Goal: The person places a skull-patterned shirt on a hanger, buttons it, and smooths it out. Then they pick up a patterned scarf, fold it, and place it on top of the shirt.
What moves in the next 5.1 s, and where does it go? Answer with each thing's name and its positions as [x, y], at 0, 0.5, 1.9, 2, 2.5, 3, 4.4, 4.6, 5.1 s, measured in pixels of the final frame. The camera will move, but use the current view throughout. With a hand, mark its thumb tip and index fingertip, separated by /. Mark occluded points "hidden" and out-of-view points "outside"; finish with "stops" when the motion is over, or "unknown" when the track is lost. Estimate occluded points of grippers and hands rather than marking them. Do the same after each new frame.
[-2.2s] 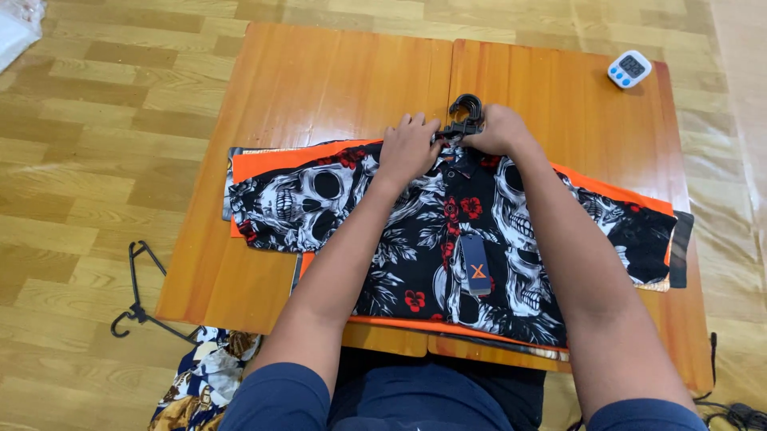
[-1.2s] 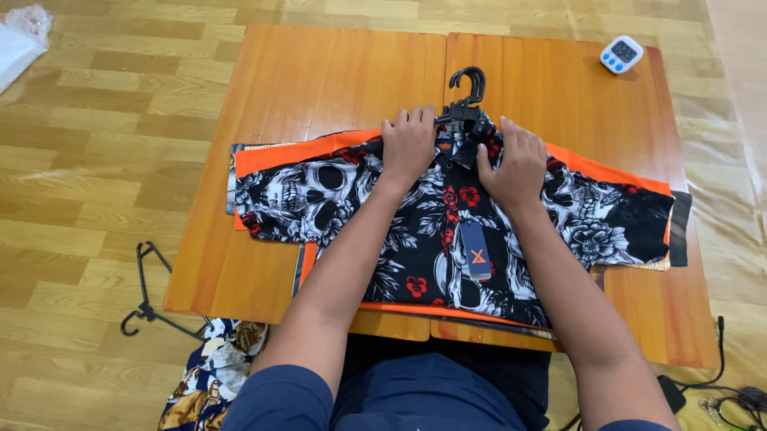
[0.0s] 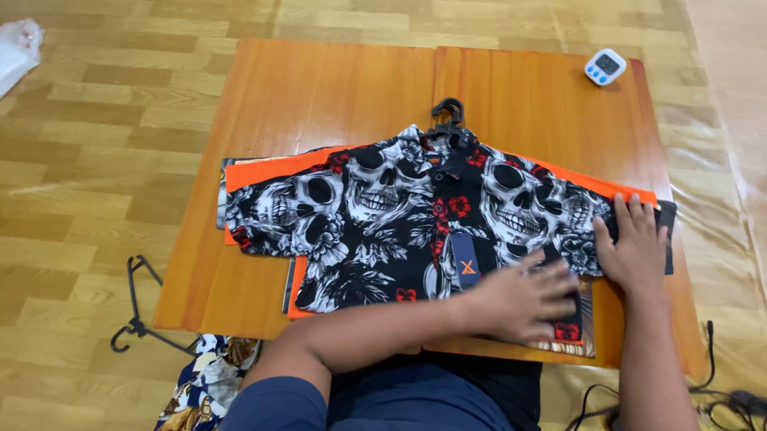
navy, white and gold patterned garment: [206, 384] [206, 384] [206, 384] [206, 384] [206, 384] [206, 384] [155, 420] [141, 396] [340, 250]
left hand: [557, 339]/[578, 308] [561, 383]/[590, 347] [570, 405]/[580, 388] [569, 374]/[579, 363] [360, 271]/[356, 240] [180, 338]/[195, 331] [159, 366]/[173, 345] [202, 373]/[215, 352] [318, 194]/[324, 189]
right hand: [597, 220]/[618, 194] [637, 203]/[641, 196] [587, 216]/[607, 192] [587, 218]/[608, 193] [454, 284]/[453, 244] [287, 324]/[276, 307] [109, 408]/[103, 390] [70, 405]/[64, 363] [376, 223]/[368, 222]

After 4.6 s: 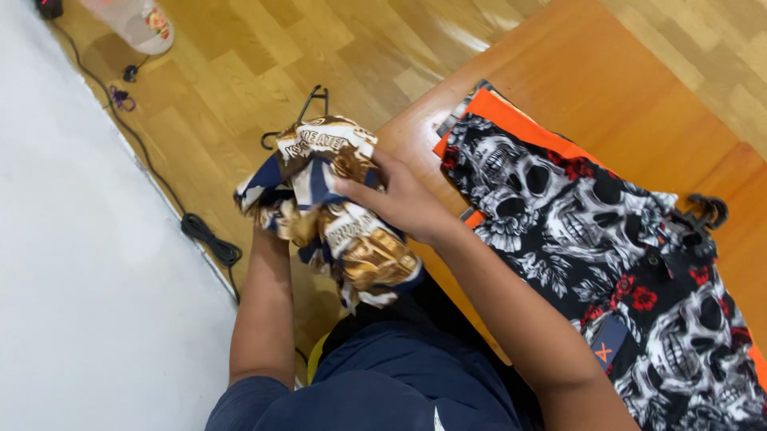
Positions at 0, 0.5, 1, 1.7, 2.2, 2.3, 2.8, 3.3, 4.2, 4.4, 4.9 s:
navy, white and gold patterned garment: [333, 213] [542, 245] [606, 274] [629, 282] [619, 264] [624, 271] [639, 288] [680, 301] [668, 297] [672, 299] [673, 284]
left hand: [355, 229]/[364, 219] [557, 183]/[547, 179] [693, 233]/[659, 226] [681, 200]/[683, 192] [646, 158]/[628, 154] [667, 194]/[645, 187] [697, 260]/[710, 274] [698, 259]/[711, 250] [695, 204]/[699, 179] [679, 236]/[671, 218] [718, 232]/[705, 247]
right hand: [333, 189]/[336, 151] [633, 266]/[625, 258] [686, 300]/[685, 291] [721, 318]/[715, 313] [685, 299]/[699, 301] [672, 276]/[698, 287] [670, 270]/[676, 274] [716, 295]/[724, 289] [691, 315]/[682, 307] [718, 287]/[703, 278] [729, 285]/[704, 276]

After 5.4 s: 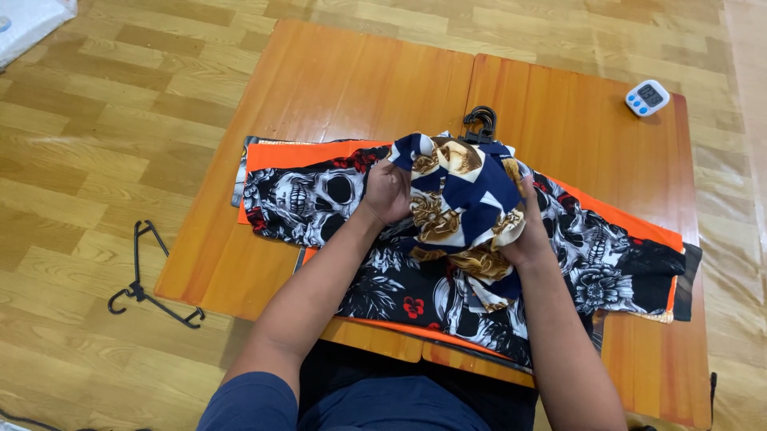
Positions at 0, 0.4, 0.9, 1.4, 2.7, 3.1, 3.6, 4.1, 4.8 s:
navy, white and gold patterned garment: [463, 213] [464, 215] [474, 217] [474, 220] [468, 226] [473, 222] [475, 225] [488, 223] [486, 218]
left hand: [422, 150]/[433, 138] [435, 173]/[441, 142] [447, 191]/[450, 149] [450, 186]/[450, 137] [447, 202]/[444, 198] [447, 196]/[443, 196] [464, 197]/[463, 190] [463, 195]/[468, 186] [459, 203]/[467, 184]
right hand: [530, 175]/[483, 175] [470, 200]/[475, 187] [495, 201]/[502, 195] [498, 205]/[500, 192] [465, 220]/[476, 193] [495, 199]/[507, 188] [504, 203]/[488, 212] [465, 199]/[475, 202] [464, 203]/[470, 199]

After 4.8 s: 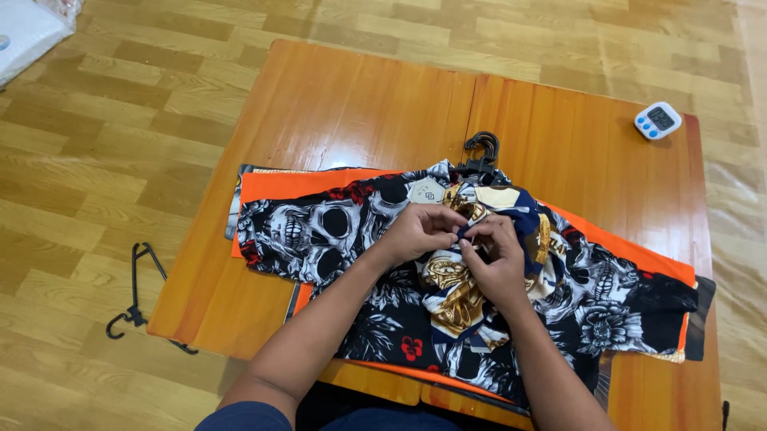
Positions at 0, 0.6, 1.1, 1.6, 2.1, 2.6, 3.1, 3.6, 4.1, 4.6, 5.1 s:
left hand: [458, 241]/[465, 221] [456, 243]/[464, 227] [458, 232]/[470, 220] [459, 235]/[464, 213] [443, 207]/[443, 198] [456, 256]/[458, 249] [453, 221]/[460, 215] [462, 236]/[462, 231] [461, 239]/[463, 239] [460, 227]/[464, 225] [424, 187]/[433, 197]
right hand: [463, 240]/[469, 236] [464, 239]/[471, 240] [467, 236]/[472, 240] [469, 236]/[468, 238] [456, 242]/[462, 239] [480, 238]/[479, 234] [462, 255]/[465, 253] [464, 239]/[470, 237] [470, 240]/[475, 241] [454, 243]/[468, 230] [484, 239]/[465, 237]

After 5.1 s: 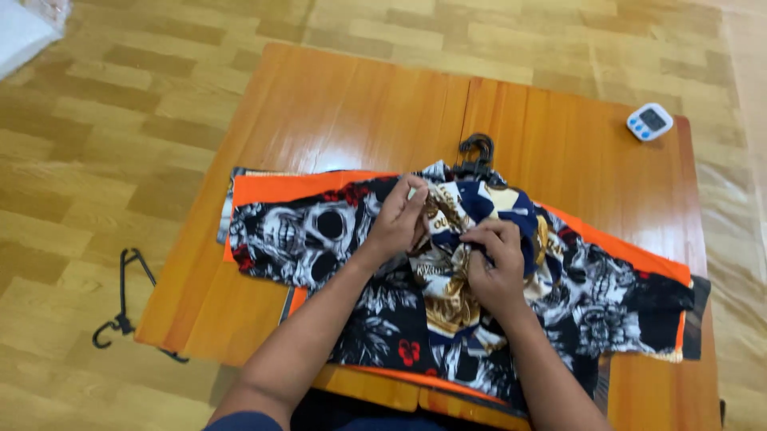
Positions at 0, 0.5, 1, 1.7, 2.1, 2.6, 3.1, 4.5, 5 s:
navy, white and gold patterned garment: [477, 254] [477, 267] [474, 273] [484, 277] [481, 277] [487, 279] [486, 277] [476, 273] [481, 278]
left hand: [421, 189]/[430, 199] [440, 205]/[443, 201] [453, 243]/[450, 205] [455, 253]/[457, 217] [450, 250]/[452, 216] [447, 258]/[456, 223] [441, 253]/[453, 220] [432, 226]/[433, 201] [465, 253]/[461, 246]
right hand: [481, 242]/[462, 240] [462, 247]/[464, 259] [462, 248]/[472, 251] [462, 247]/[472, 246] [454, 259]/[458, 251] [458, 257]/[461, 250] [457, 254]/[459, 247] [491, 239]/[492, 236] [492, 240]/[489, 241]

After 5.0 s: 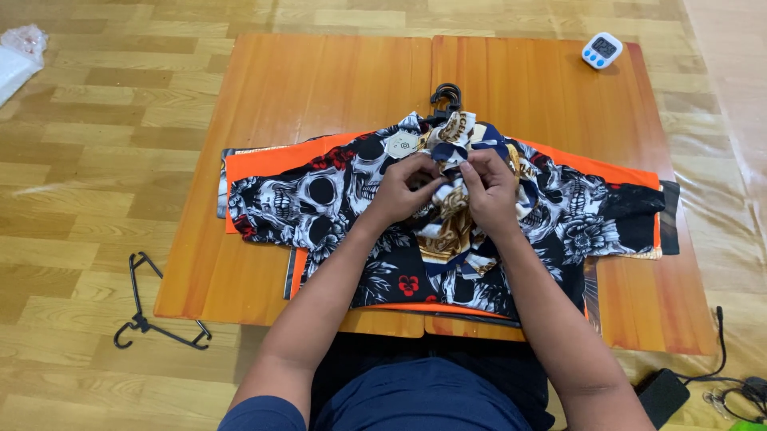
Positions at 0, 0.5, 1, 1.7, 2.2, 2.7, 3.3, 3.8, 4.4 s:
left hand: [443, 179]/[439, 173] [415, 152]/[417, 160] [408, 145]/[411, 153] [441, 175]/[440, 165] [446, 182]/[438, 170] [435, 166]/[439, 162] [384, 139]/[394, 149] [459, 198]/[448, 183] [449, 180]/[451, 173]
right hand: [464, 159]/[462, 161] [479, 165]/[482, 146] [532, 153]/[549, 133] [464, 162]/[462, 165] [451, 178]/[454, 175] [461, 168]/[461, 161] [518, 144]/[515, 135] [466, 172]/[474, 132] [449, 184]/[462, 167]

